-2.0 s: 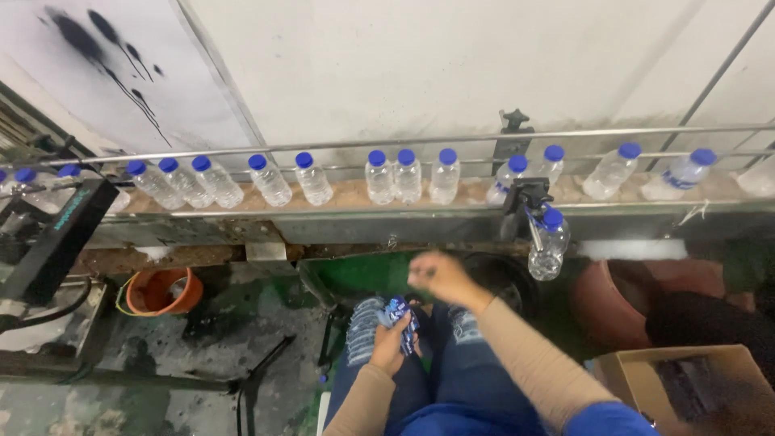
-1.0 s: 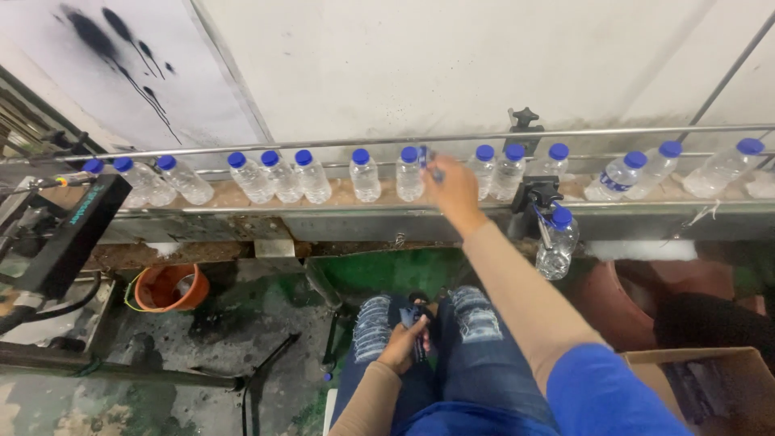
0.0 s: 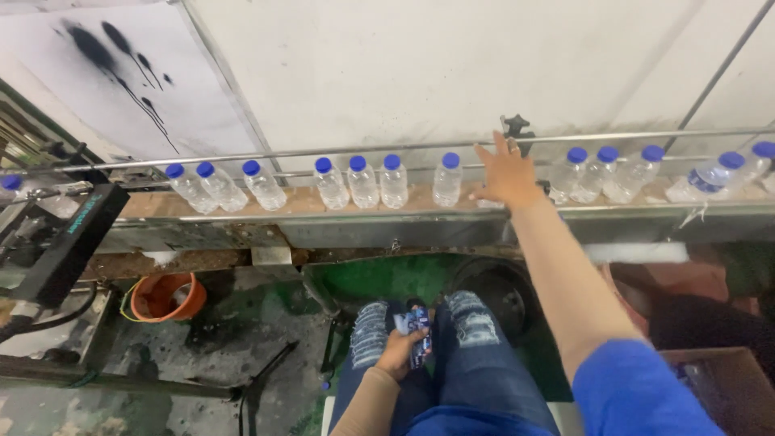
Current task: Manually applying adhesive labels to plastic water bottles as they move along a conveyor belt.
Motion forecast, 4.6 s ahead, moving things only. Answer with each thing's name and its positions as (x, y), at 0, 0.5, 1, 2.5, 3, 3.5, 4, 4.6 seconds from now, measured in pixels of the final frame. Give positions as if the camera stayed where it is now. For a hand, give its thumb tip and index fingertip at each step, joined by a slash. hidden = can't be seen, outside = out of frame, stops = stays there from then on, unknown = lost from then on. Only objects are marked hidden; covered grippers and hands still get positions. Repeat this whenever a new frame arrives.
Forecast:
bundle of blue labels: (415, 332) (406, 327) (408, 331) (402, 329) (403, 334) (414, 339) (413, 335) (396, 330)
blue bottle label: (519, 171) (626, 173) outside outside outside hidden hidden hidden
blue bottle label: hidden (417, 317) (431, 257) (603, 176) stops
blue bottle label: hidden hidden hidden (421, 313) (424, 312) (488, 167) (529, 175) (626, 193)
left hand: (428, 330)/(425, 327) (415, 317)/(420, 316) (417, 322)/(416, 322) (413, 319)/(412, 317) (413, 319)/(411, 321) (417, 333)/(425, 325) (422, 333)/(424, 330) (400, 317)/(400, 313)
right hand: (469, 200)/(475, 143) (414, 331)/(416, 323) (430, 255)/(431, 258) (408, 324)/(410, 310) (419, 306)/(418, 283) (489, 172)/(490, 119) (520, 181)/(520, 150) (407, 323)/(410, 318)

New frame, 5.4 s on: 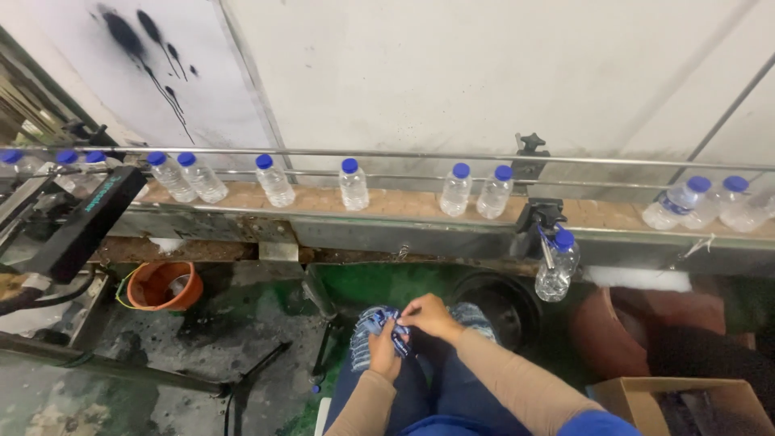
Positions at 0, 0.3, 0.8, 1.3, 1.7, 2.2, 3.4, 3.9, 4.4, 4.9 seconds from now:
bundle of blue labels: (389, 329) (399, 337) (407, 336) (407, 335) (403, 330) (406, 329) (414, 334) stops
blue bottle label: (396, 317) (399, 269) (414, 169) (470, 205) (654, 203) (654, 203) (654, 203) (654, 203) (654, 203) hidden
blue bottle label: hidden hidden hidden hidden hidden (420, 320) (425, 304) (428, 198) (457, 178) (506, 190)
left hand: (393, 317)/(396, 318) (392, 312)/(406, 318) (412, 334)/(420, 328) (422, 335)/(424, 331) (413, 324)/(410, 318) (418, 321)/(415, 321) (420, 330)/(422, 322) (422, 328)/(427, 332) (430, 331)/(432, 334) (429, 333)/(433, 334)
right hand: (397, 322)/(400, 318) (402, 260)/(395, 262) (412, 177)/(411, 152) (453, 213)/(460, 189) (416, 308)/(418, 298) (416, 332)/(414, 329) (438, 298)/(430, 300) (443, 204)/(446, 203) (466, 170)/(470, 174) (517, 197)/(517, 180)

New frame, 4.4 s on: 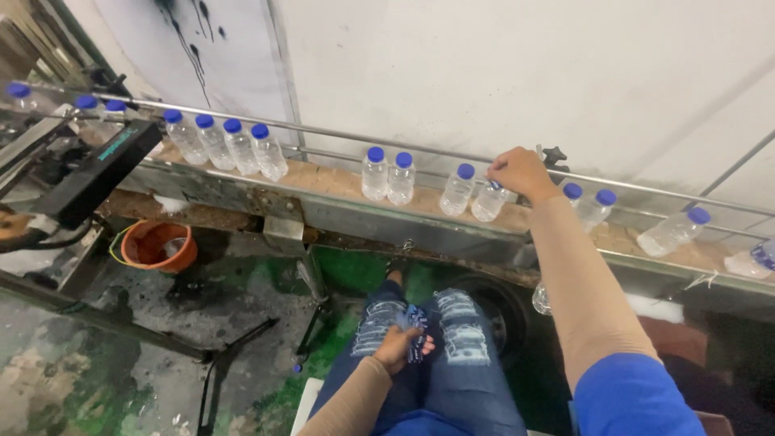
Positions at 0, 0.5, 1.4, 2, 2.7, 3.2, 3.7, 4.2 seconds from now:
bundle of blue labels: (413, 329) (413, 332) (407, 338) (404, 339) (410, 334) (403, 325) (398, 325) (400, 331)
blue bottle label: (495, 183) (538, 202) (711, 230) (711, 230) (711, 230) hidden hidden hidden
blue bottle label: hidden hidden (430, 330) (495, 186) (512, 182) (661, 207) stops
blue bottle label: hidden hidden hidden hidden hidden (416, 319) (424, 321) (496, 167)
left hand: (423, 330)/(425, 334) (423, 332)/(426, 334) (422, 328)/(423, 333) (416, 323)/(416, 340) (422, 332)/(423, 333) (417, 329)/(413, 322) (413, 323)/(413, 321) (411, 318)/(407, 329)
right hand: (486, 174)/(489, 179) (533, 209)/(534, 192) (416, 338)/(419, 336) (454, 188)/(454, 188) (486, 210)/(487, 164) (415, 324)/(413, 319) (426, 316)/(427, 321) (483, 174)/(487, 176)

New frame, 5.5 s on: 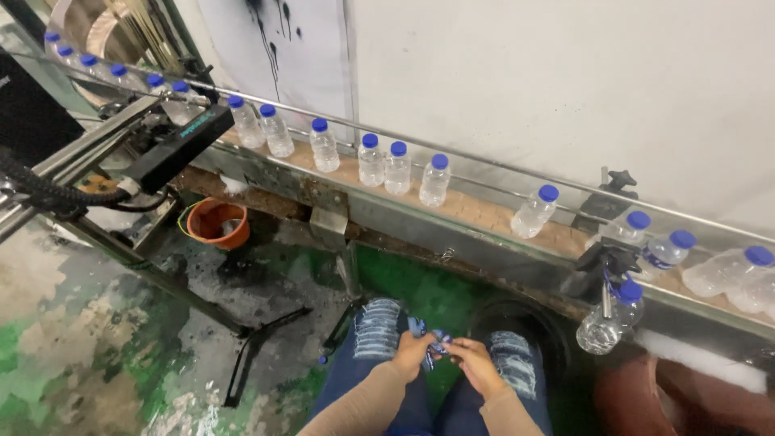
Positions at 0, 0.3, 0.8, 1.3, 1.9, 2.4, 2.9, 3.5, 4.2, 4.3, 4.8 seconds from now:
bundle of blue labels: (423, 340) (426, 344) (428, 348) (430, 355) (430, 355) (427, 352) (421, 349) (424, 351) (427, 348) (427, 346) (421, 346)
blue bottle label: (441, 344) (459, 336) (486, 322) (561, 175) (571, 213) (692, 244) outside stops
blue bottle label: hidden hidden hidden hidden hidden hidden (463, 335) (595, 209) (669, 230) (681, 233) (742, 251)
left hand: (439, 333)/(438, 336) (444, 330)/(439, 351) (435, 344)/(442, 343) (448, 355)/(444, 349) (445, 352)/(442, 350) (444, 348)/(440, 349) (437, 337)/(440, 343) (432, 345)/(438, 340) (443, 348)/(439, 342) (442, 343)/(438, 341) (425, 323)/(432, 334)
right hand: (442, 345)/(443, 345) (469, 327)/(465, 326) (489, 320)/(484, 324) (512, 192)/(515, 198) (550, 239)/(560, 215) (574, 243)/(608, 212) (434, 337)/(435, 340) (520, 213)/(521, 206) (552, 244)/(570, 190) (546, 230)/(561, 202) (447, 297)/(445, 301)

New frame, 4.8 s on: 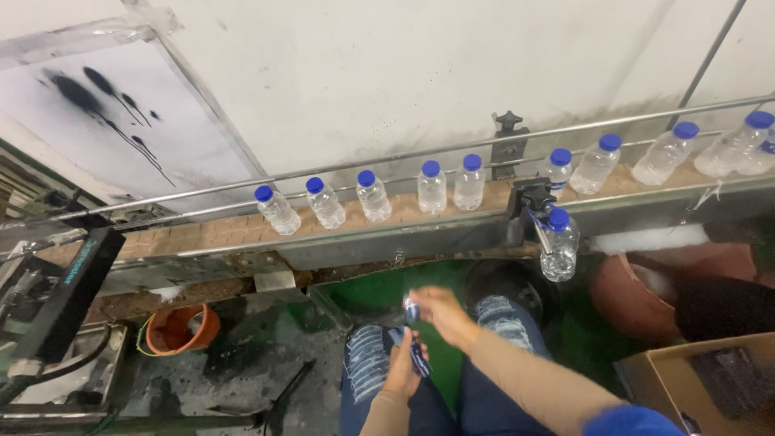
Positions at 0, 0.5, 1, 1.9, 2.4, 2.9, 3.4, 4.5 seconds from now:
blue bottle label: (412, 308) (400, 178) (447, 180) (574, 187) (574, 187) (574, 187) (574, 187) hidden
blue bottle label: hidden hidden hidden (439, 159) (493, 188) (534, 181) (581, 172) (581, 172)
blue bottle label: hidden hidden hidden hidden hidden hidden (419, 336) (452, 313)
left hand: (407, 326)/(418, 333) (425, 343)/(432, 331) (429, 339)/(425, 338) (416, 330)/(417, 337) (418, 340)/(421, 331) (421, 334)/(422, 331) (420, 332)/(421, 332) (422, 328)/(422, 337)
right hand: (411, 296)/(411, 301) (408, 184)/(396, 161) (426, 190)/(423, 164) (433, 171)/(440, 171) (483, 197)/(486, 176) (415, 329)/(425, 312) (421, 344)/(423, 339) (455, 299)/(450, 300)

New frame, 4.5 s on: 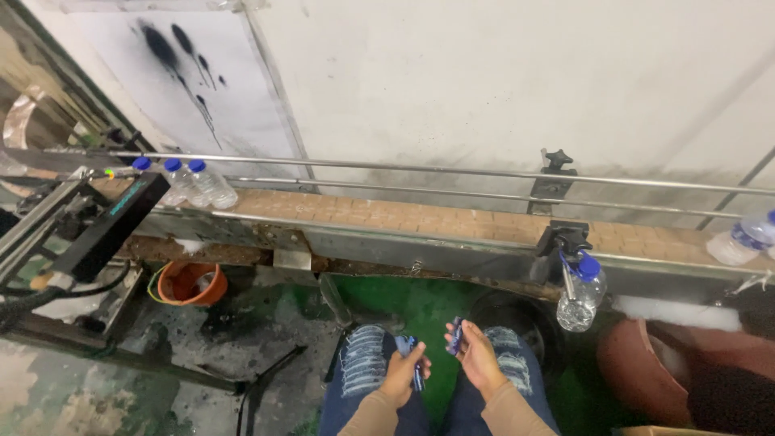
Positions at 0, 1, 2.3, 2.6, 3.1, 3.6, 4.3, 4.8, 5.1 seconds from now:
bundle of blue labels: (411, 357) (417, 359) (426, 362) (427, 362) (426, 360) (412, 356) (412, 356) (418, 364) (418, 362)
blue bottle label: (455, 335) (432, 332) (355, 187) (388, 200) (441, 221) (619, 237) stops
blue bottle label: hidden hidden hidden hidden hidden (421, 347) (439, 336) (424, 354) (423, 350)
left hand: (424, 343)/(422, 352) (428, 359)/(431, 356) (437, 364)/(438, 362) (438, 363)/(438, 361) (436, 362)/(437, 363) (428, 350)/(428, 348) (426, 344)/(424, 350) (429, 362)/(432, 363) (427, 358)/(433, 357)
right hand: (463, 323)/(457, 323) (430, 345)/(430, 327) (353, 182)/(355, 187) (390, 200)/(390, 201) (421, 232)/(416, 186) (425, 350)/(435, 344) (441, 333)/(443, 324) (415, 398)/(418, 338) (416, 390)/(418, 338)

